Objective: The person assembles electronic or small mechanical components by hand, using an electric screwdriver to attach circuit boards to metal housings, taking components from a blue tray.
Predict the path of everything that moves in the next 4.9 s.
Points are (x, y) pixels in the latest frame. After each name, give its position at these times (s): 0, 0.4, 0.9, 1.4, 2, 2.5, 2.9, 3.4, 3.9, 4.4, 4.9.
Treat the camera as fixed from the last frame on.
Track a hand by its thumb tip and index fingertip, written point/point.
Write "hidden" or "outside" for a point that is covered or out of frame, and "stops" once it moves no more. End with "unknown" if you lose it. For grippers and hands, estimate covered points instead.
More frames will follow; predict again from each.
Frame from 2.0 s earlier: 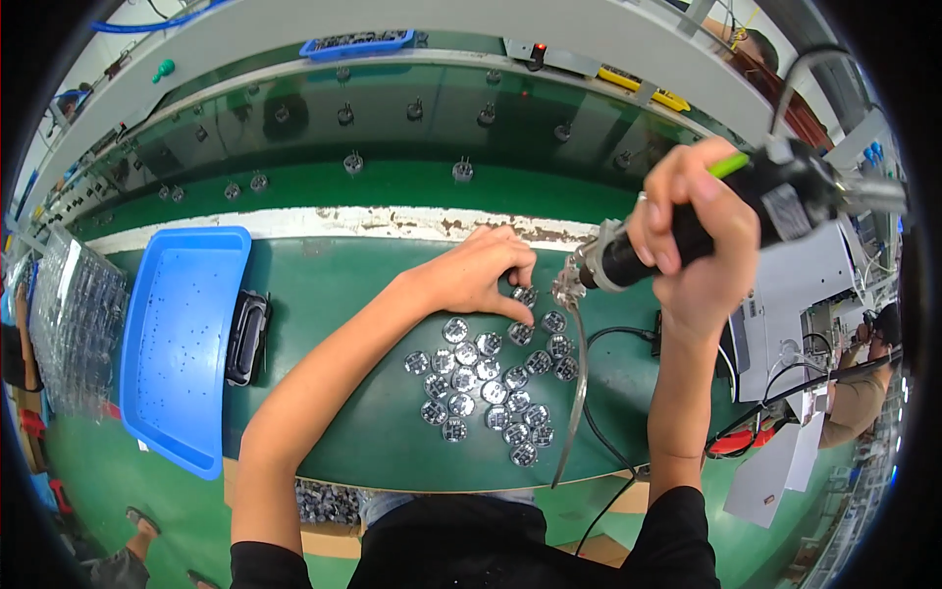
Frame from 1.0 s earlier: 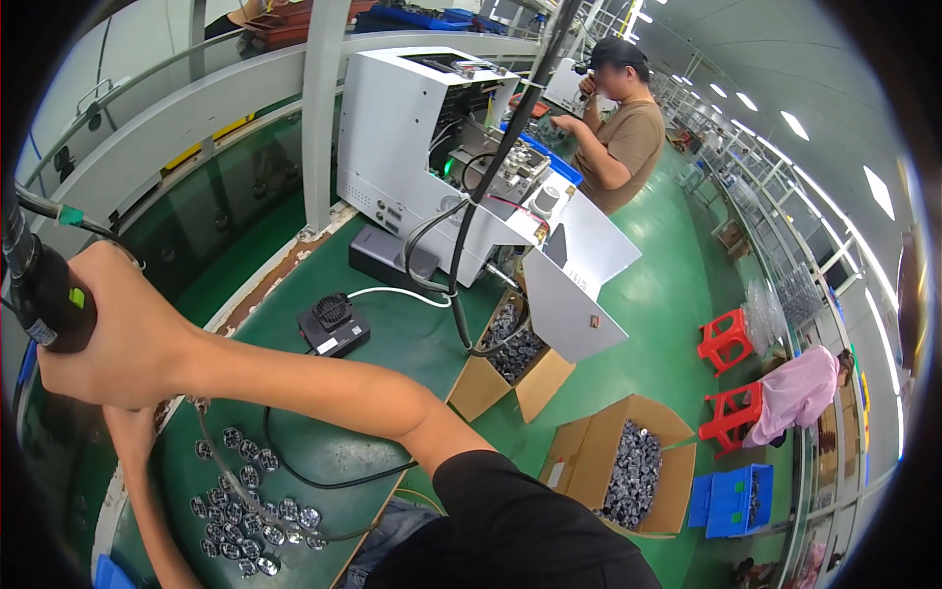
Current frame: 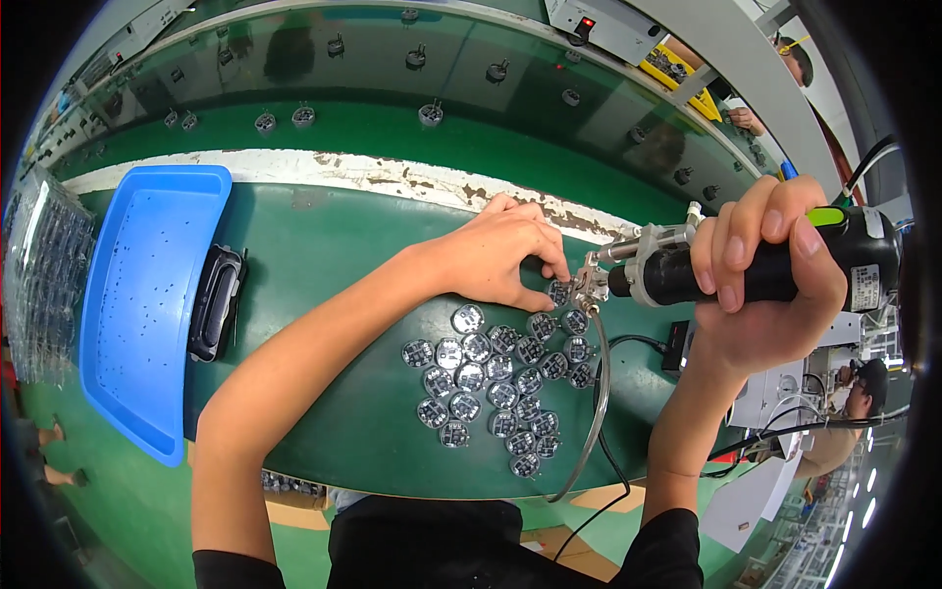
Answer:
black electric screwdriver: (743, 265) (727, 256) (720, 244) (737, 266) (730, 255) (793, 345) (808, 310) (794, 295) (736, 261) (726, 249) (755, 289)
round metal housing with circuit board: (561, 292) (554, 288) (549, 289) (548, 286) (549, 286) (544, 292) (520, 317) stops
round metal housing with circuit board: (430, 113) (430, 113) (430, 113) (430, 113) (430, 113) (430, 113) (514, 135) (566, 278) (560, 296) stops
left hand: (543, 308)/(552, 283) (541, 308)/(545, 283) (537, 311)/(536, 279) (540, 312)/(537, 276) (542, 313)/(538, 277) (526, 313)/(535, 275) (521, 151)/(505, 125) (542, 295)/(552, 265) (541, 316)/(547, 282) (542, 314)/(543, 283) (541, 315)/(540, 279)
right hand: (810, 227)/(777, 219) (795, 209)/(760, 210) (791, 196)/(759, 205) (806, 225)/(777, 225) (788, 209)/(756, 212) (881, 340)/(855, 328) (854, 276)/(825, 274) (854, 256)/(824, 255) (797, 208)/(763, 213) (773, 195)/(738, 204) (847, 246)/(811, 242)

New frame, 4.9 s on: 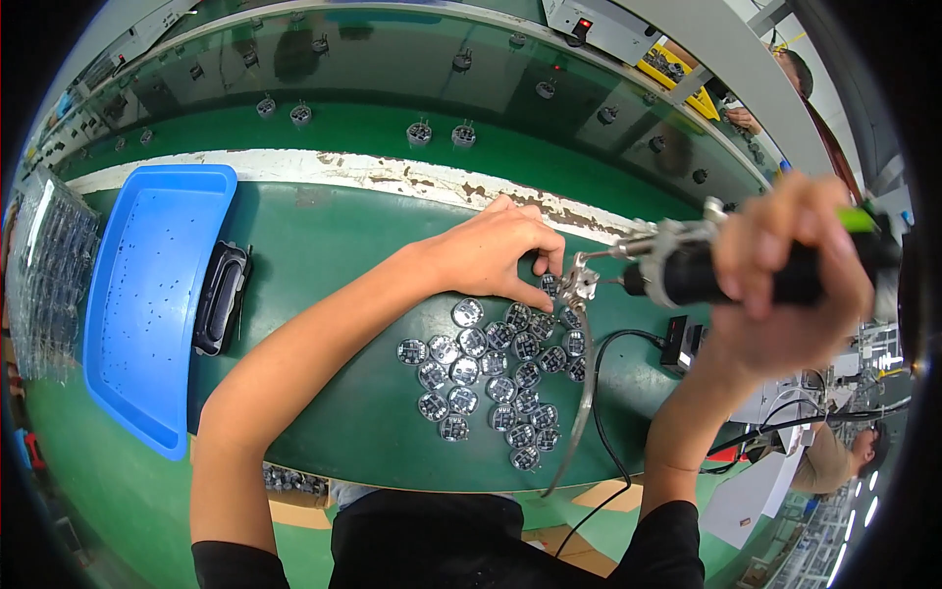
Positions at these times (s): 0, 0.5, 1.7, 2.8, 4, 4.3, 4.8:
black electric screwdriver: (743, 272) (727, 248) (717, 243) (750, 267) (687, 238) stops
right hand: (832, 228)/(797, 226) (782, 191)/(750, 201) (770, 182)/(732, 192) (832, 207)/(797, 211) (777, 167)/(746, 173) (774, 168)/(748, 174) (772, 161)/(744, 171)

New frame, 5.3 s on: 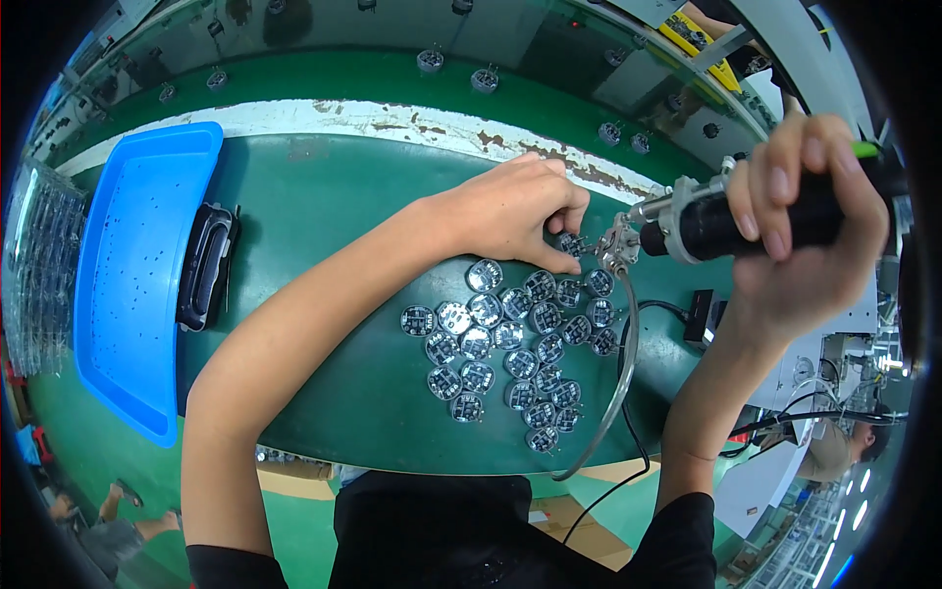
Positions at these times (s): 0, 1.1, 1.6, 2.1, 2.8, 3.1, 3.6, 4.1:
black electric screwdriver: (754, 218) (848, 269) (806, 245) (771, 219) (801, 278) (782, 240) (771, 232) (887, 290)
round metal housing with circuit board: (568, 244) (521, 273) stops
round metal housing with circuit board: (484, 80) (549, 100) (587, 248) (586, 246) (583, 246) (580, 244) (578, 244) (593, 263)
left hand: (565, 267)/(556, 231) (551, 111)/(535, 89) (570, 272)/(574, 235) (568, 272)/(566, 231) (567, 288)/(560, 232) (567, 282)/(557, 225) (565, 283)/(555, 225) (560, 283)/(554, 233)

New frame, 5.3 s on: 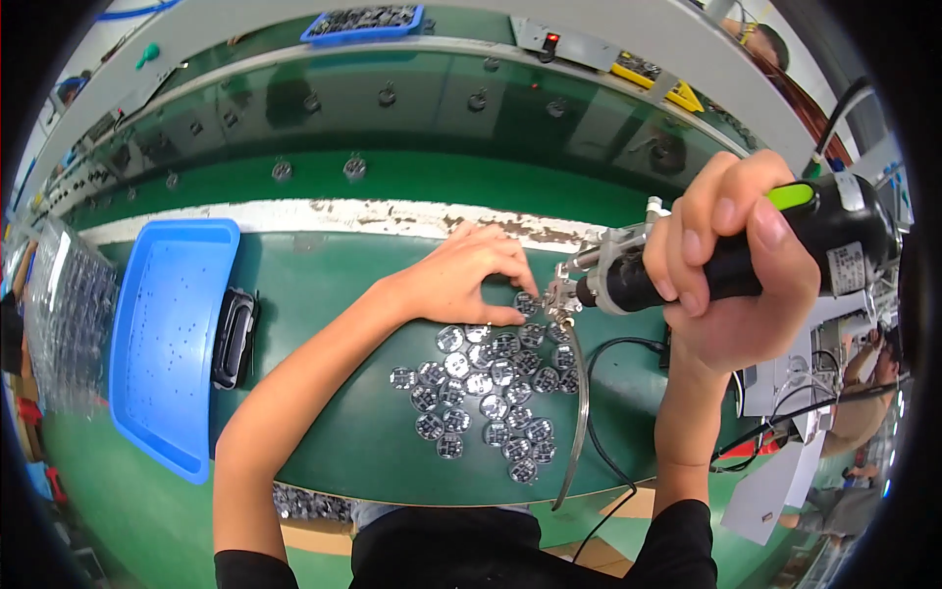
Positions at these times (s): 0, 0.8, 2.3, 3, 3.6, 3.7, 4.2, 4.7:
black electric screwdriver: (729, 258) (664, 231) (663, 214) (780, 257) (698, 226) (692, 224) (677, 225) (680, 215)
round metal housing with circuit board: (527, 302) (527, 306) (505, 295) (488, 319) stops
round metal housing with circuit board: (355, 168) (355, 168) (355, 168) (486, 183) (544, 301) stops
left hand: (517, 325)/(523, 295) (519, 327)/(518, 296) (514, 321)/(494, 280) (488, 200)/(473, 178) (535, 328)/(537, 292) (534, 327)/(543, 291) (536, 326)/(550, 291) (543, 329)/(539, 289)
right hand: (773, 205)/(731, 213) (683, 160)/(651, 190) (669, 156)/(642, 180) (800, 203)/(759, 209) (723, 154)/(690, 174) (708, 157)/(675, 174) (687, 155)/(659, 177) (674, 151)/(652, 173)

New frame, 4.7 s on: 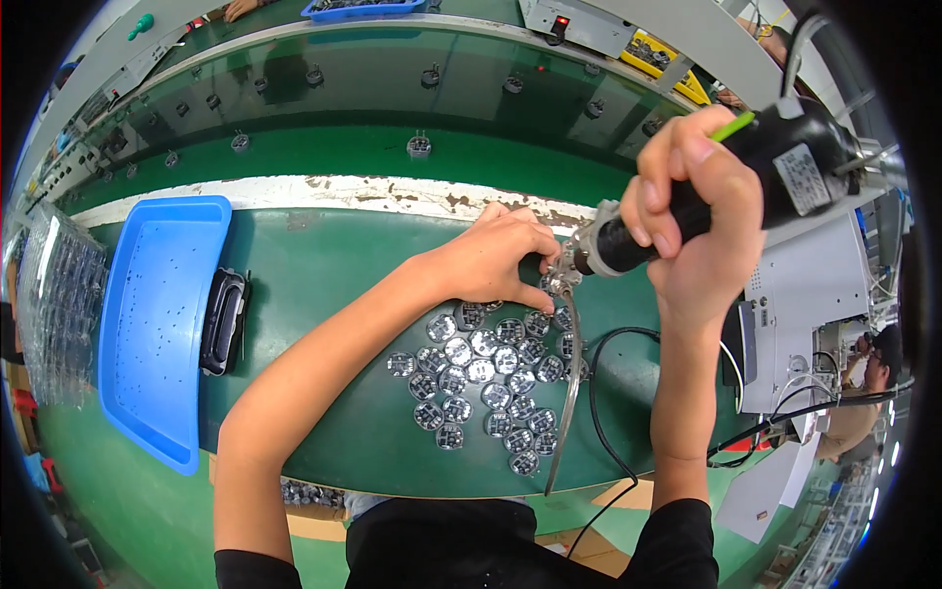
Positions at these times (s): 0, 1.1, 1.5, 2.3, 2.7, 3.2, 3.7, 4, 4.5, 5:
black electric screwdriver: (706, 202) (719, 218) (713, 213) (806, 257) (771, 195) (749, 224) (712, 218) (713, 229) (701, 213) (687, 206)
round metal housing with circuit board: (553, 283) (536, 278) (535, 278) (496, 309) stops
round metal housing with circuit board: (418, 146) (418, 146) (418, 146) (418, 146) (509, 153) (541, 282) (525, 281) (529, 279) stops
left hand: (544, 314)/(541, 273) (538, 310)/(522, 262) (539, 311)/(521, 264) (500, 272)/(498, 231) (505, 171)/(490, 151) (523, 297)/(519, 266) (525, 303)/(519, 269) (526, 304)/(527, 271) stops
right hand: (703, 135)/(677, 156) (725, 156)/(700, 166) (710, 151)/(685, 156) (796, 179)/(746, 93) (736, 125)/(718, 134) (786, 154)/(743, 160) (751, 145)/(712, 156) (766, 156)/(729, 167) (739, 143)/(699, 155) (715, 135)/(676, 155)

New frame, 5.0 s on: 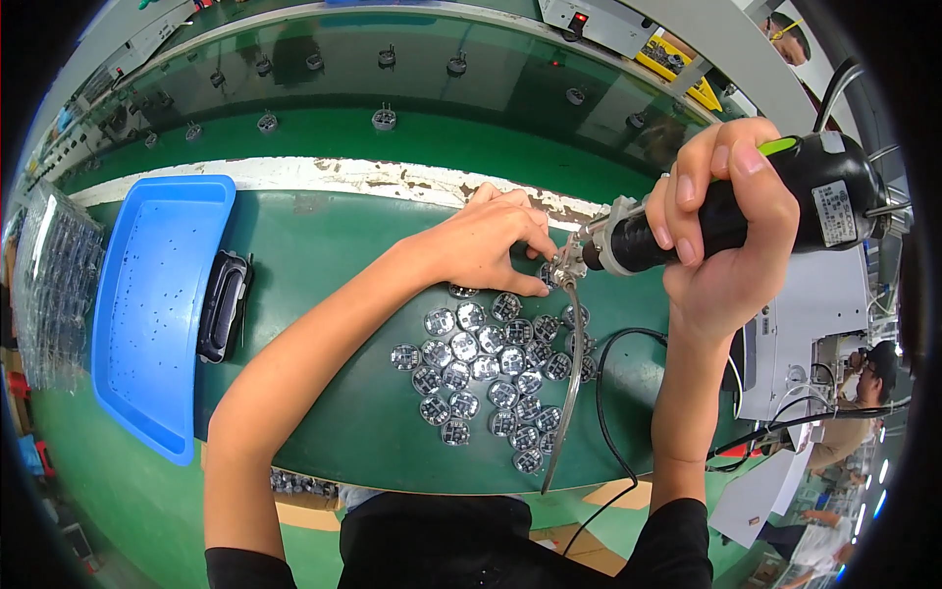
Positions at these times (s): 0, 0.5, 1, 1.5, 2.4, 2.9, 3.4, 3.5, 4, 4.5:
black electric screwdriver: (721, 215) (791, 301) (771, 244) (739, 228) (776, 262) (797, 245) (758, 225) (753, 223) (726, 215) (722, 220)
round metal housing with circuit board: (552, 272) (548, 273) (543, 270) (538, 269) (525, 277) (513, 306) stops
round metal housing with circuit board: (384, 118) (384, 118) (384, 118) (384, 118) (384, 118) (506, 145) (575, 277) (570, 276) (563, 274) (558, 276)
left hand: (536, 295)/(539, 266) (536, 299)/(541, 266) (534, 297)/(537, 264) (537, 296)/(532, 260) (514, 304)/(521, 265) (511, 164)/(498, 142) (542, 305)/(545, 267) (542, 305)/(540, 268) (538, 302)/(551, 265) (538, 305)/(550, 268)
right hand: (754, 149)/(714, 164) (872, 251)/(837, 248) (818, 174)/(785, 184) (767, 165)/(731, 176) (854, 217)/(818, 211) (828, 184)/(798, 183) (787, 161)/(749, 169) unknown

